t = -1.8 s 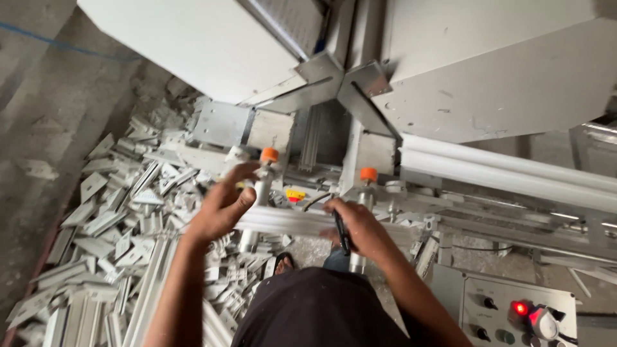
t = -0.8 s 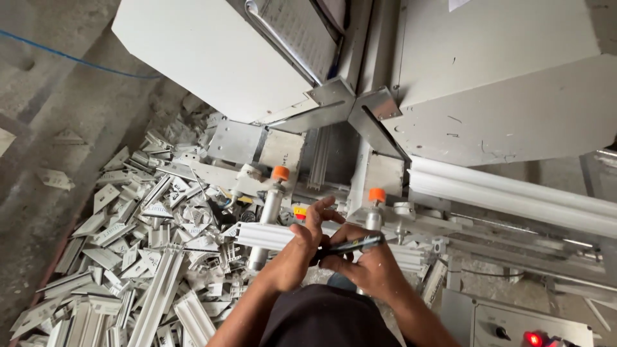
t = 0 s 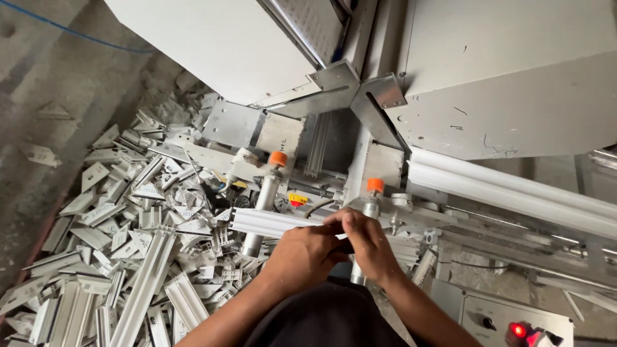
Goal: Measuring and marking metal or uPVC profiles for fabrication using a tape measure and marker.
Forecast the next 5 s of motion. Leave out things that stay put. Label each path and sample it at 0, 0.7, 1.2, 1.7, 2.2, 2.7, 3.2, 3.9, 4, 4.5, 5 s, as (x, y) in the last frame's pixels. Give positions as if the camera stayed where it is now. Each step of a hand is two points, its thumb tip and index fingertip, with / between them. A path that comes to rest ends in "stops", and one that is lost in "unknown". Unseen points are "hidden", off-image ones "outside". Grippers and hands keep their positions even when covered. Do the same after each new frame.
black marker pen: (342, 247) (287, 284) (296, 229) (326, 230) (276, 159) (227, 91) (307, 251) (134, 203) (132, 199) (289, 188) hidden
short white mitred uPVC profile: (316, 147) (339, 166) (351, 176) (409, 239) (426, 249) (404, 261) (343, 266) (209, 261) (203, 271) (332, 281) (347, 265)
left hand: (342, 259)/(344, 250) (283, 292)/(275, 288) (294, 238)/(288, 238) (329, 244)/(321, 255) (385, 310)/(412, 291) (259, 107)/(262, 101) (318, 225)/(323, 204) (163, 253)/(174, 208) (148, 255)/(173, 218) (304, 250)/(309, 211) (336, 210)/(326, 196)
right hand: (345, 216)/(327, 225) (304, 150)/(302, 156) (368, 196)/(352, 198) (444, 311)/(414, 270) (457, 338)/(423, 283) outside/(420, 290) (412, 326)/(369, 274) (451, 269)/(448, 258) (487, 270)/(474, 258) (379, 304)/(355, 277) (394, 301)/(351, 261)

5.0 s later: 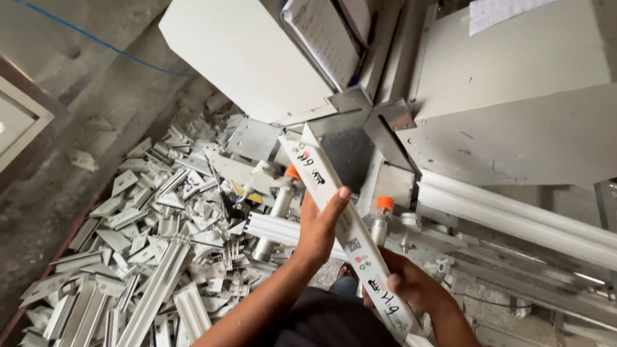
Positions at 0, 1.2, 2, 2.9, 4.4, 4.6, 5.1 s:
short white mitred uPVC profile: (287, 233) (356, 238) (250, 262) (363, 187) outside outside outside
short white mitred uPVC profile: (349, 236) (418, 263) (394, 256) (364, 194) outside outside outside
left hand: (342, 193)/(336, 185) (334, 241)/(324, 212) (196, 342)/(203, 304) (343, 218)/(354, 214) outside outside outside
right hand: (393, 281)/(358, 252) (438, 314)/(427, 285) (393, 276)/(396, 263) (383, 229)/(364, 228) unknown

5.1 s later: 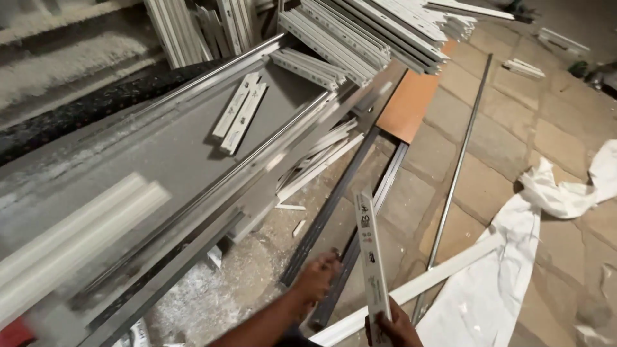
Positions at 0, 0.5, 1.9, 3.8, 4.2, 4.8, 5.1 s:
black marker pen: hidden (299, 163) hidden hidden hidden hidden (339, 95)
short white mitred uPVC profile: (372, 270) (398, 204) (441, 109) hidden (474, 102) (386, 20) (364, 18)
short white mitred uPVC profile: (376, 270) (402, 204) (443, 107) hidden (478, 99) (390, 16) (368, 14)
pair of white grooved uPVC profiles: (323, 48) (323, 48) (317, 19) outside outside stops
pair of white grooved uPVC profiles: (333, 43) (333, 43) (329, 17) (337, 3) (335, 4) outside outside
left hand: (338, 267)/(340, 264) (302, 166)/(309, 168) (361, 56)/(347, 78) (362, 57)/(359, 73) (362, 66)/(359, 83) (353, 81)/(359, 87) (342, 93)/(348, 100)
right hand: (379, 312)/(376, 295) (402, 225)/(402, 226) (447, 119)/(448, 134) unknown

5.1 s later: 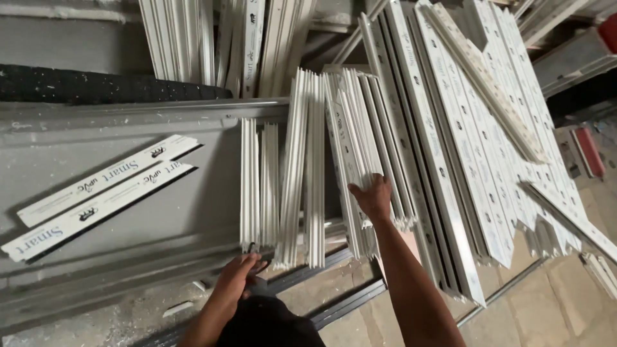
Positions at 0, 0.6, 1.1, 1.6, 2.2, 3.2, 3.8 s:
black marker pen: (253, 251) (278, 198) (286, 197) (280, 188) (281, 184) hidden hidden
short white mitred uPVC profile: (359, 159) (359, 155) (359, 155) (360, 162) (367, 201) (344, 217) (323, 215)
short white mitred uPVC profile: (366, 159) (367, 155) (367, 155) (368, 162) (374, 201) (352, 217) (332, 214)
pair of white grooved uPVC profiles: (293, 169) (293, 169) (317, 146) (306, 155) (304, 155) (273, 152) (273, 152)
left hand: (254, 256)/(261, 261) (282, 206)/(287, 208) (294, 202)/(295, 209) (301, 205)/(286, 195) (305, 206)/(288, 189) (357, 230)/(336, 216) (336, 234)/(335, 233)
right hand: (350, 188)/(376, 176) (350, 178)/(374, 168) (347, 178)/(371, 171) (352, 181)/(377, 176) (355, 239)/(382, 238) (339, 250)/(354, 246) (319, 265)/(326, 256)

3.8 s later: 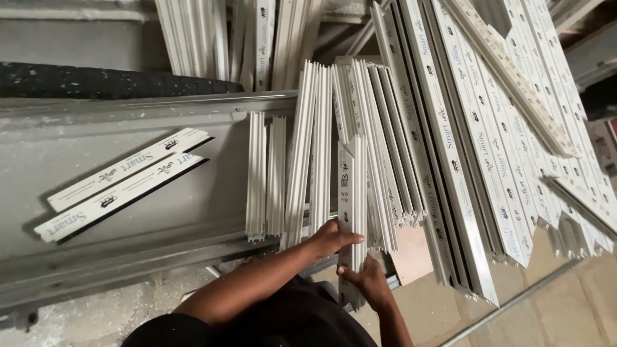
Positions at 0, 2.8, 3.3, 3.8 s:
short white mitred uPVC profile: (349, 220) hidden hidden outside
short white mitred uPVC profile: (358, 220) hidden hidden outside

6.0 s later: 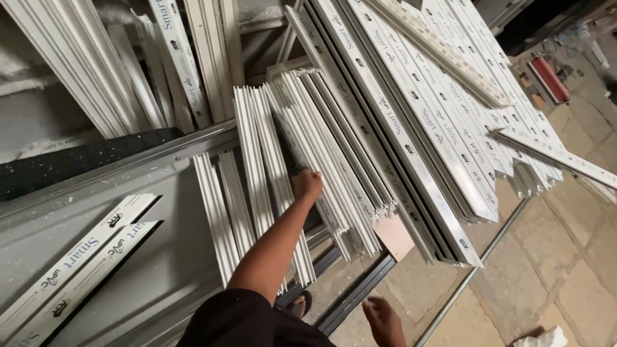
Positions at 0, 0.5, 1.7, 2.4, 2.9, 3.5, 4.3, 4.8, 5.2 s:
black marker pen: hidden hidden (270, 227) (301, 258) (263, 286) outside outside outside outside
short white mitred uPVC profile: (314, 172) (310, 174) (295, 192) (295, 192) (295, 192) (295, 192) hidden hidden hidden
short white mitred uPVC profile: (322, 168) (317, 171) (304, 190) (304, 190) (304, 190) (304, 190) hidden hidden hidden
pair of white grooved uPVC profiles: (257, 183) (257, 183) (253, 202) (276, 186) (276, 186) (201, 200) hidden hidden hidden
pair of white grooved uPVC profiles: (281, 178) (281, 178) (272, 196) (298, 182) (298, 182) (217, 191) hidden hidden hidden
left hand: (320, 172)/(314, 174) (318, 176)/(310, 175) (280, 234)/(274, 236) (309, 264)/(304, 272) (272, 292)/(273, 294) outside outside outside outside
right hand: (366, 303)/(371, 301) (335, 301)/(341, 295) outside (344, 319)/(346, 322) (337, 259)/(337, 265) (266, 209)/(259, 219) outside outside unknown

